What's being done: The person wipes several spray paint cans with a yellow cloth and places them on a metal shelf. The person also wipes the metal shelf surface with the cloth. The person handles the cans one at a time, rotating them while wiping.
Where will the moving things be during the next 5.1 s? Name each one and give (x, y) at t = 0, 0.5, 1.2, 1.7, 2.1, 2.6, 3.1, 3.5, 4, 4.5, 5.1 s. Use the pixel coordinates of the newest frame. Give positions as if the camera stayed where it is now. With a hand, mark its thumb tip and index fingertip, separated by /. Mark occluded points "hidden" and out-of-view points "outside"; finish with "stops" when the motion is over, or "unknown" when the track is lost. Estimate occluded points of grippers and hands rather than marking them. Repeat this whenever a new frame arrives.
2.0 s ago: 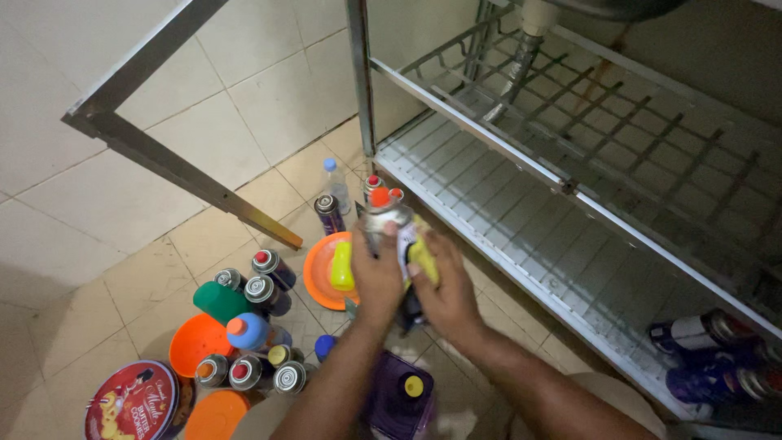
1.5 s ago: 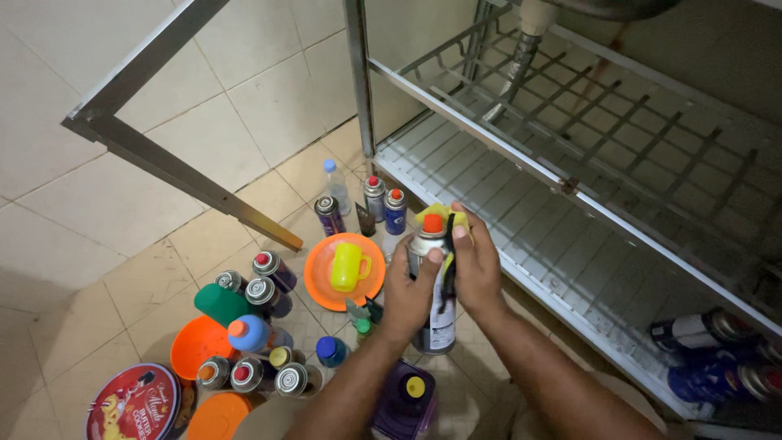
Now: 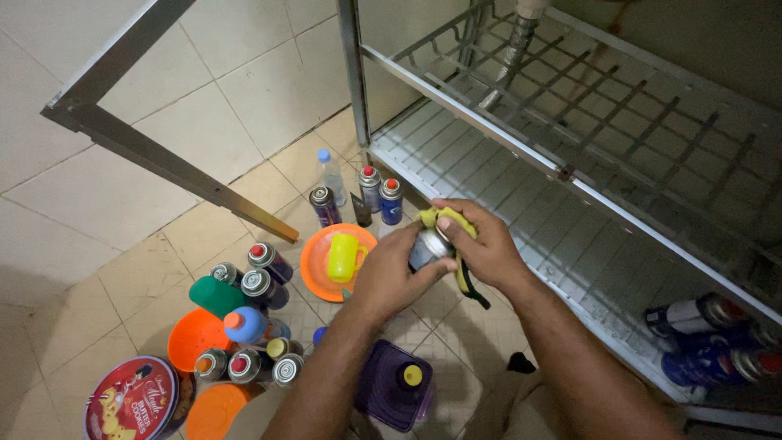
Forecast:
black and white spray can with orange-red cap: (425, 251) (427, 246) (415, 260) (404, 249) (420, 268) (409, 260) (428, 264) (406, 261) (419, 264) (406, 257) (386, 248)
yellow cloth with dark backing: (456, 242) (459, 256) (441, 239) (429, 237) (445, 245) (431, 243) (444, 221) (430, 244) (429, 221) (425, 239) (411, 265)
left hand: (452, 269)/(422, 224) (453, 269)/(419, 219) (423, 238)/(414, 211) (418, 233)/(387, 219) (423, 243)/(418, 220) (378, 225)/(389, 211) (456, 262)/(421, 221) (412, 241)/(396, 213) (443, 264)/(409, 229) (426, 246)/(403, 227) (393, 228)/(373, 209)
right hand: (444, 221)/(436, 207) (459, 202)/(440, 201) (450, 228)/(440, 206) (434, 245)/(436, 213) (457, 222)/(438, 204) (436, 239)/(419, 223) (460, 228)/(441, 209) (437, 246)/(427, 217) (452, 227)/(427, 212) (439, 243)/(429, 212) (420, 259)/(417, 226)

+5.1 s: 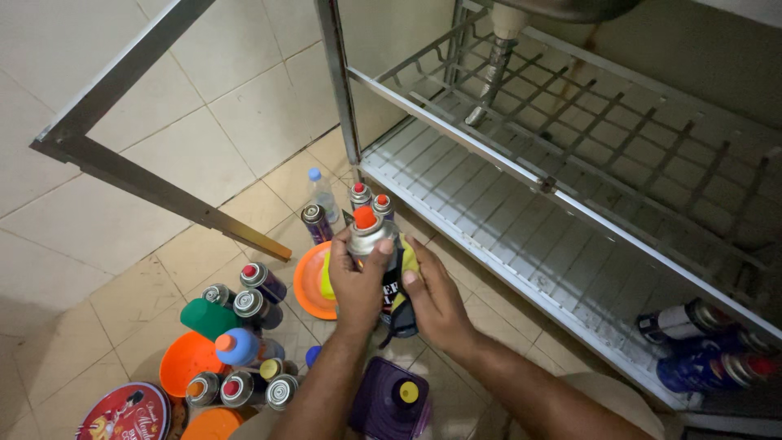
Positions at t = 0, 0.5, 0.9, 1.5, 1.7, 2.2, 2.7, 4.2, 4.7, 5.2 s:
black and white spray can with orange-red cap: (380, 263) (403, 265) (373, 259) (421, 288) (410, 276) (408, 266) (378, 296) (373, 243) (407, 257) (379, 251)
yellow cloth with dark backing: (404, 279) (423, 264) (401, 285) (435, 252) (429, 261) (445, 237) (448, 281) (421, 254) (438, 274) (422, 252)
left hand: (386, 243)/(367, 225) (412, 256)/(390, 230) (356, 234)/(346, 220) (411, 266)/(414, 240) (410, 264)/(401, 240) (420, 265)/(405, 244) (433, 304)/(415, 258) (344, 237)/(353, 231) (408, 255)/(404, 242) (340, 244)/(358, 240)
right hand: (413, 273)/(410, 241) (433, 258)/(433, 220) (401, 280)/(405, 239) (444, 237)/(425, 220) (440, 241)/(418, 225) (455, 231)/(446, 213) (426, 258)/(424, 254) (422, 260)/(423, 230) (440, 241)/(432, 223) (422, 263)/(422, 236)

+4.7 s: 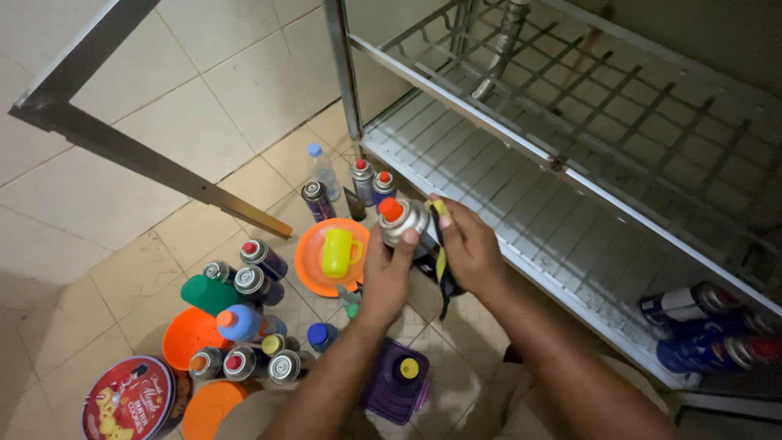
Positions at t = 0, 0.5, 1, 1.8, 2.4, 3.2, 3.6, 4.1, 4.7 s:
black and white spray can with orange-red cap: (409, 232) (380, 226) (405, 237) (374, 219) (387, 219) (420, 235) (418, 220) (506, 258) (633, 313)
yellow cloth with dark backing: (441, 251) (425, 227) (428, 229) (447, 249) (418, 233) (444, 226) (461, 258) (513, 320) (609, 346)
left hand: (410, 231)/(406, 216) (339, 219)/(358, 214) (417, 234)/(409, 225) (328, 218)/(343, 208) (385, 217)/(378, 206) (435, 232)/(420, 211) (416, 212)/(400, 195) (528, 270)/(519, 241) (664, 336)/(649, 293)
right hand: (444, 216)/(436, 197) (424, 239)/(425, 211) (432, 234)/(429, 206) (451, 214)/(445, 208) (428, 248)/(426, 216) (456, 233)/(460, 198) (456, 253)/(461, 219) (515, 291)/(533, 267) (613, 327)/(635, 334)

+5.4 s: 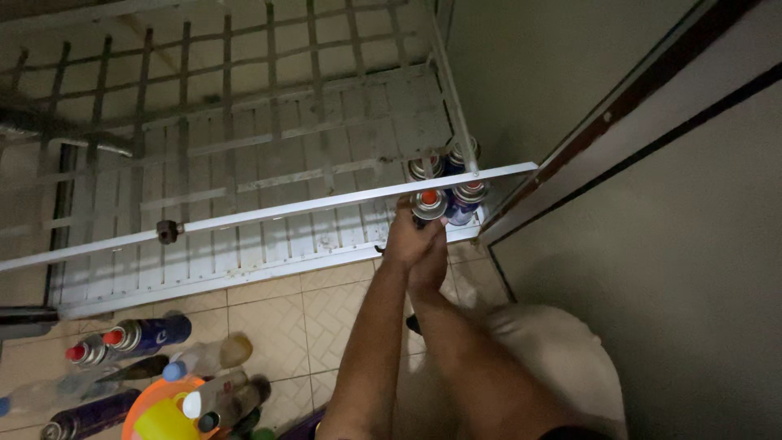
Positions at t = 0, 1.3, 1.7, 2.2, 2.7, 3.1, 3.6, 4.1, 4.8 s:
yellow cloth with dark backing: hidden (419, 248) (376, 277) (344, 295) (258, 373) (219, 426) outside outside (134, 430)
left hand: (446, 219)/(413, 195) (407, 238)/(398, 219) (317, 270)/(300, 258) (217, 338)/(202, 327) outside outside outside outside outside
right hand: (416, 228)/(420, 219) (414, 239)/(434, 238) (391, 249)/(386, 257) (350, 262)/(345, 269) (215, 356)/(233, 346) (182, 427)/(189, 400) outside outside/(114, 427) (102, 421)/(109, 396)

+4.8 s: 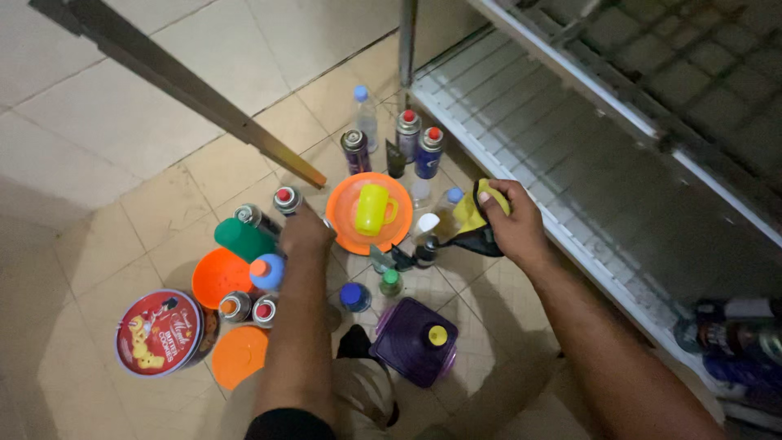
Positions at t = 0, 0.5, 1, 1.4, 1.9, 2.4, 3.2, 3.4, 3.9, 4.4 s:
yellow cloth with dark backing: (478, 220) (595, 209) (648, 232) (661, 230) (634, 229) (601, 253) (619, 254) (639, 249) (582, 272) (600, 252)
blue butane can without cap: hidden (480, 195) (526, 233) (549, 237) (544, 238) (535, 214) (515, 255) (525, 266) (517, 246) (518, 242)
left hand: (329, 229)/(307, 219) (480, 219)/(462, 200) (551, 257)/(535, 230) (590, 284)/(582, 227) (590, 289)/(594, 228) (576, 265)/(538, 229) (576, 262)/(560, 236) (589, 272)/(576, 243) (578, 259)/(555, 226) (553, 285)/(571, 222)
right hand: (485, 196)/(491, 186) (601, 211)/(627, 193) (632, 253)/(641, 228) (652, 242)/(659, 214) (625, 242)/(649, 210) (592, 258)/(621, 221) (615, 253)/(620, 219) (659, 248)/(636, 217) (593, 259)/(580, 235) (601, 260)/(607, 226)

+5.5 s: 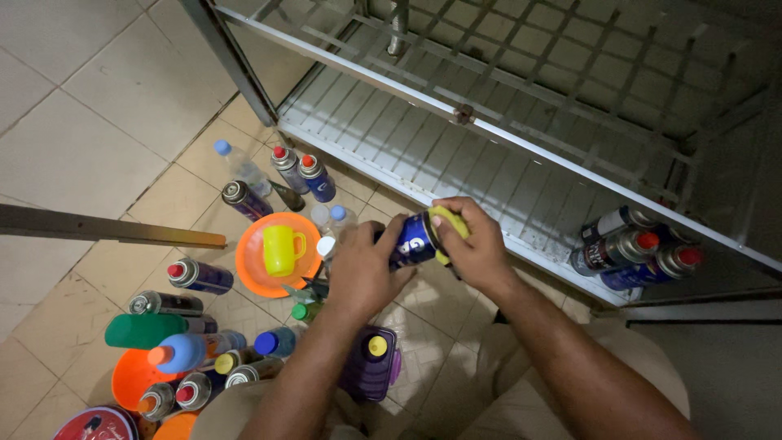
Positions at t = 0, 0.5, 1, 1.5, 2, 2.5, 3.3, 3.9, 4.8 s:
yellow cloth with dark backing: (447, 227) (429, 225) (436, 207) (414, 233) (399, 257) (439, 235) (425, 230) (461, 208) (434, 214)
blue butane can without cap: (409, 241) (401, 255) (411, 258) (397, 251) (387, 228) (411, 244) (393, 229) (393, 239) (406, 229)
left hand: (414, 272)/(402, 215) (401, 221)/(390, 214) (399, 222)/(404, 223) (381, 207)/(400, 208) (372, 195)/(387, 205) (409, 220)/(406, 196) (385, 212)/(376, 187) (387, 212)/(381, 195) (398, 213)/(379, 189)
right hand: (438, 219)/(438, 205) (419, 242)/(429, 210) (427, 224)/(438, 183) (412, 257)/(413, 218) (403, 286)/(393, 247) (430, 241)/(436, 204) (418, 235)/(421, 200) (498, 181)/(464, 166) (423, 223)/(433, 185)

